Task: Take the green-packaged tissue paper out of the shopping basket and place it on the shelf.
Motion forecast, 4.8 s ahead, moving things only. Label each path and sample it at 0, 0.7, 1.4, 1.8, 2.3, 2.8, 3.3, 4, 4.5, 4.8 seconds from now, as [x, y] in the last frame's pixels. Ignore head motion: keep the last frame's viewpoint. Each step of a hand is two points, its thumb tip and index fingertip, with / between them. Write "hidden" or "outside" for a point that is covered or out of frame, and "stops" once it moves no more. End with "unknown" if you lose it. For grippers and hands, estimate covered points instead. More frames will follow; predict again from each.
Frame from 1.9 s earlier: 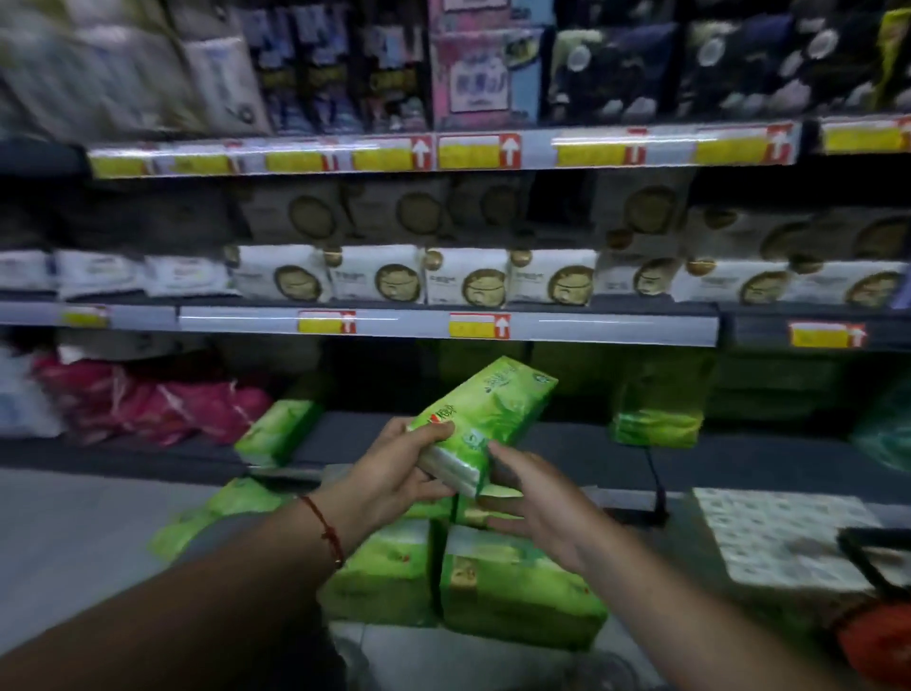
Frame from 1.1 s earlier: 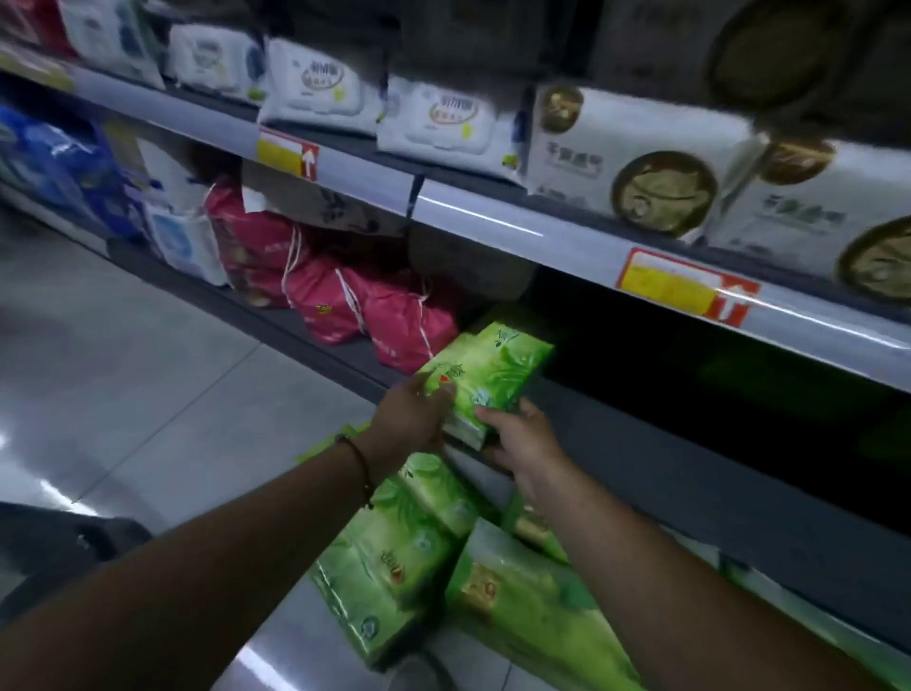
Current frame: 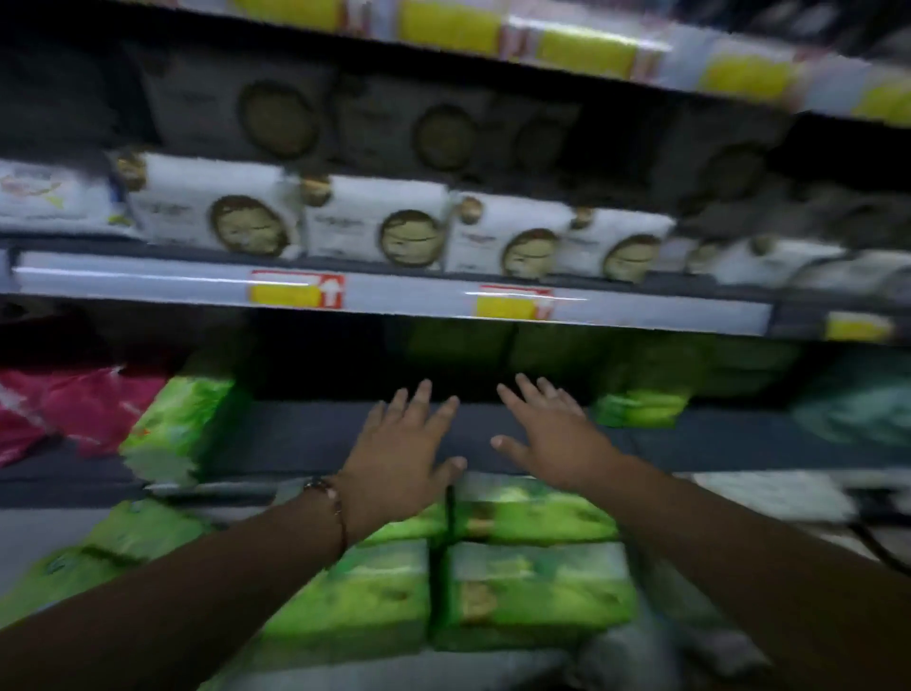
green tissue pack: hidden outside outside outside outside [310, 521] [142, 407] [157, 398] [162, 412] [162, 412]
left hand: [466, 455]/[455, 390] outside outside outside outside [313, 547]/[293, 458] [133, 445]/[96, 394] [142, 446]/[134, 433] [300, 450]/[283, 400] [579, 462]/[566, 392]
right hand: [491, 434]/[499, 378] outside outside outside outside [329, 611]/[345, 469] [161, 458]/[175, 415] [139, 449]/[192, 414] [330, 428]/[348, 367] [589, 438]/[604, 371]

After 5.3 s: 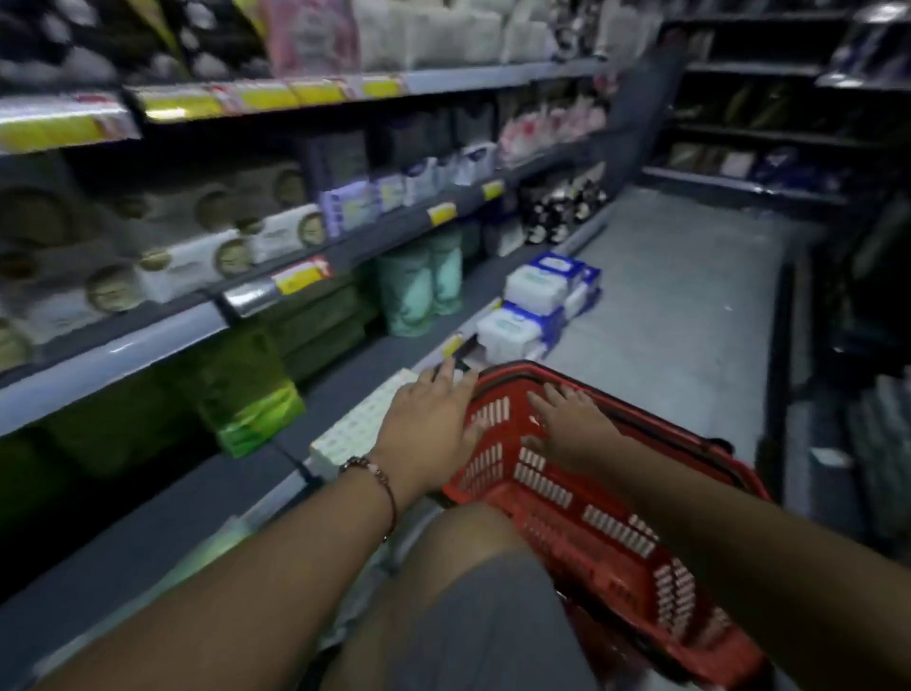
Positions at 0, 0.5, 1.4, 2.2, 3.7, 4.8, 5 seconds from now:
green tissue pack: hidden [530, 563] [522, 382] outside outside outside outside
left hand: [485, 417]/[472, 363] [475, 460]/[466, 425] [444, 446]/[437, 384] outside outside unknown
right hand: [520, 436]/[529, 387] [509, 551]/[521, 510] [555, 329]/[544, 340] outside outside outside outside

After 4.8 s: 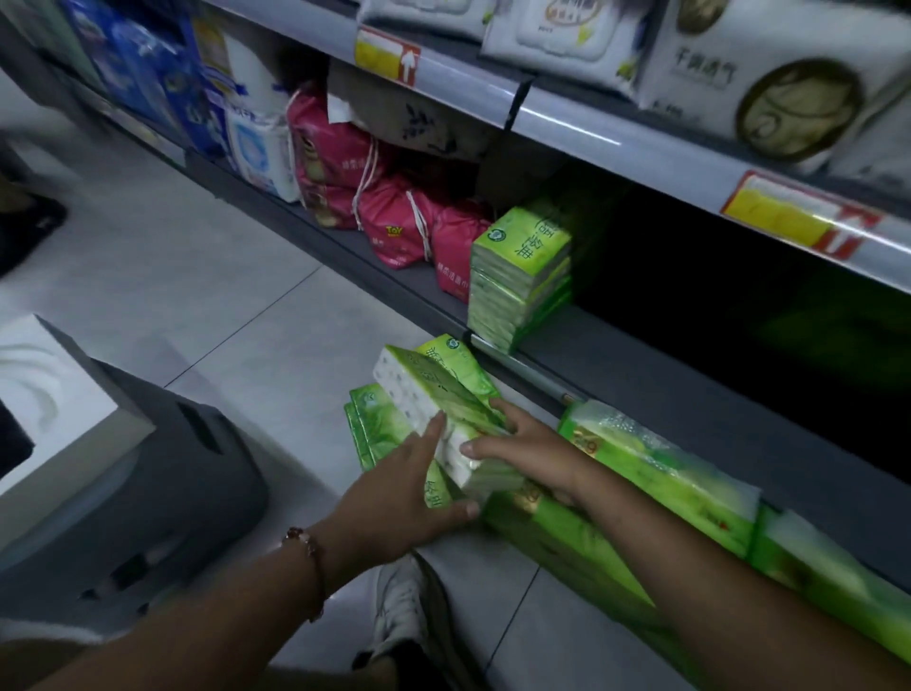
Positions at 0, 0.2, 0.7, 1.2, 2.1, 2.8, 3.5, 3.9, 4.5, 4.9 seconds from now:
green tissue pack: [444, 420] [477, 437] [615, 378] [580, 342] [562, 352] stops
green tissue pack: [387, 435] [387, 435] [387, 435] [387, 435] [387, 435] [389, 425] [475, 424] [603, 403] [583, 327] [575, 319]
left hand: [479, 503]/[441, 403] [519, 536]/[476, 416] [575, 450]/[571, 389] [545, 384]/[525, 347] [402, 424]/[401, 363] [386, 463]/[363, 404] [482, 527]/[455, 411] [586, 501]/[559, 389] [540, 369]/[527, 327] [537, 380]/[543, 339]
right hand: [463, 449]/[485, 396] [492, 470]/[511, 427] [587, 420]/[627, 398] [565, 391]/[585, 354] [461, 442]/[467, 383] [387, 506]/[435, 439] [486, 484]/[502, 422] [570, 452]/[591, 419] [565, 375]/[598, 330] [564, 355]/[594, 313]

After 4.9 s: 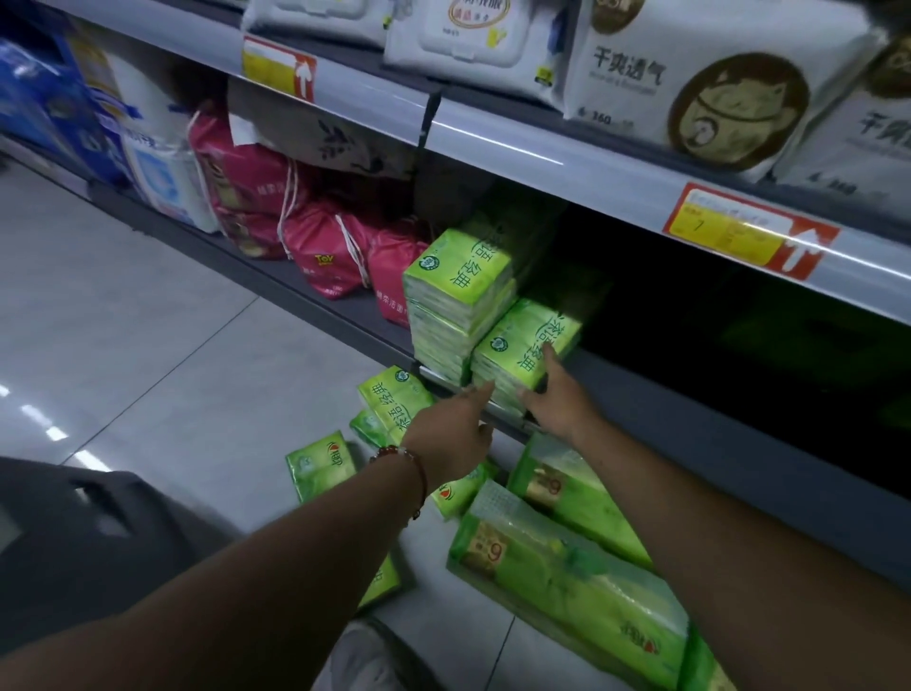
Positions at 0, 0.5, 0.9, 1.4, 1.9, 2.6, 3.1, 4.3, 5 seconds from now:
green tissue pack: [342, 513] [342, 513] [342, 513] [342, 513] [342, 513] [344, 497] [333, 478] [556, 376] [529, 325]
left hand: [488, 421]/[492, 372] [503, 481]/[498, 397] [447, 579]/[441, 461] [200, 683]/[172, 564] [223, 621]/[198, 532] [274, 586]/[263, 500] [330, 582]/[304, 496] [524, 447]/[519, 382] [492, 394]/[492, 338]
right hand: [517, 387]/[546, 337] [592, 476]/[618, 374] [646, 608]/[653, 467] [367, 633]/[363, 512] [317, 595]/[331, 508] [324, 582]/[382, 510] [338, 539]/[348, 540] [537, 422]/[563, 406] [525, 366]/[547, 332]

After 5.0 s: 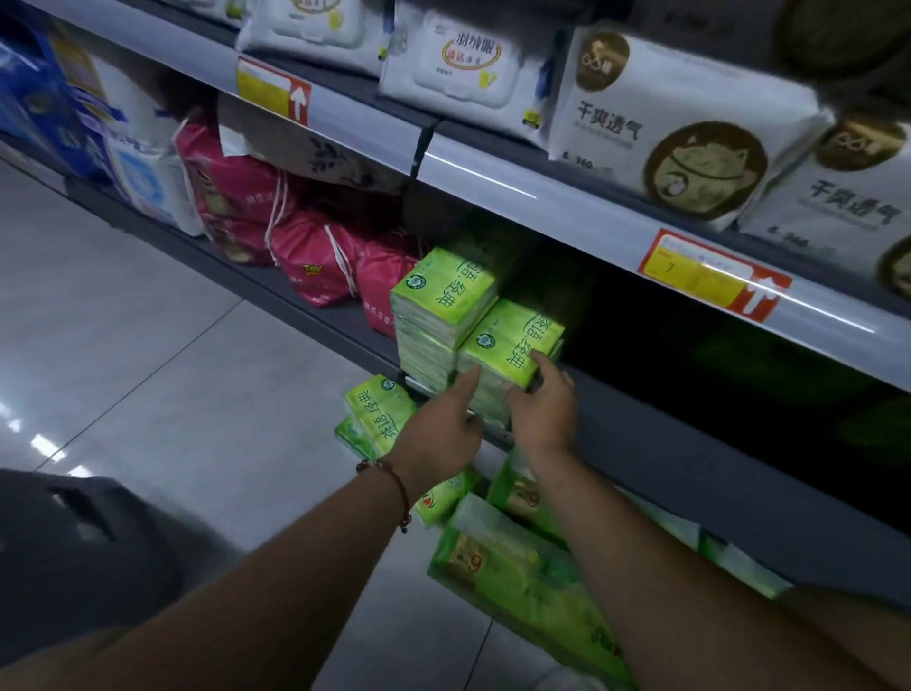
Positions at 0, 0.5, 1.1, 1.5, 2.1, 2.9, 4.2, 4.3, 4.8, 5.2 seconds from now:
green tissue pack: [406, 442] [406, 442] [406, 442] [396, 432] [324, 433] [544, 407] [514, 320] [516, 318] [527, 321] [527, 321]
left hand: [475, 412]/[477, 357] [407, 484]/[401, 412] [358, 536]/[338, 460] [363, 528]/[341, 449] [384, 535]/[337, 446] [560, 569]/[539, 452] [496, 414]/[493, 337] [497, 410]/[494, 333] [481, 441]/[481, 364] [383, 551]/[375, 467]
right hand: [508, 384]/[529, 351] [468, 440]/[472, 388] [384, 520]/[401, 439] [409, 517]/[438, 434] [359, 496]/[408, 430] [545, 525]/[606, 464] [515, 402]/[532, 340] [517, 401]/[535, 338] [513, 429]/[536, 359] [455, 538]/[464, 460]

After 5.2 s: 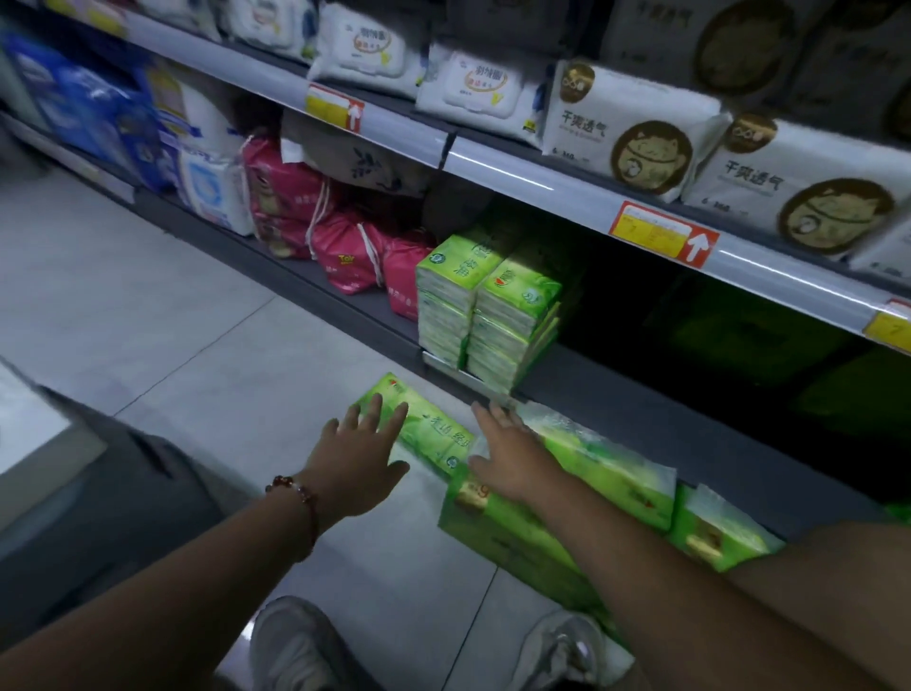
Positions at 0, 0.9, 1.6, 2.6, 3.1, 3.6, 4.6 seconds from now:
green tissue pack: [423, 426] [409, 414] [368, 403] [476, 297] [481, 279] [468, 270] [476, 240]
left hand: [410, 458]/[404, 394] [379, 448]/[367, 405] [374, 444]/[360, 399] [517, 403]/[459, 296] [465, 343]/[443, 278] [443, 329]/[429, 270] [461, 318]/[463, 263]
right hand: [467, 455]/[475, 397] [435, 475]/[451, 406] [394, 435]/[435, 392] [474, 361]/[509, 338] [461, 348]/[498, 315] [446, 342]/[478, 295] [474, 338]/[471, 277]

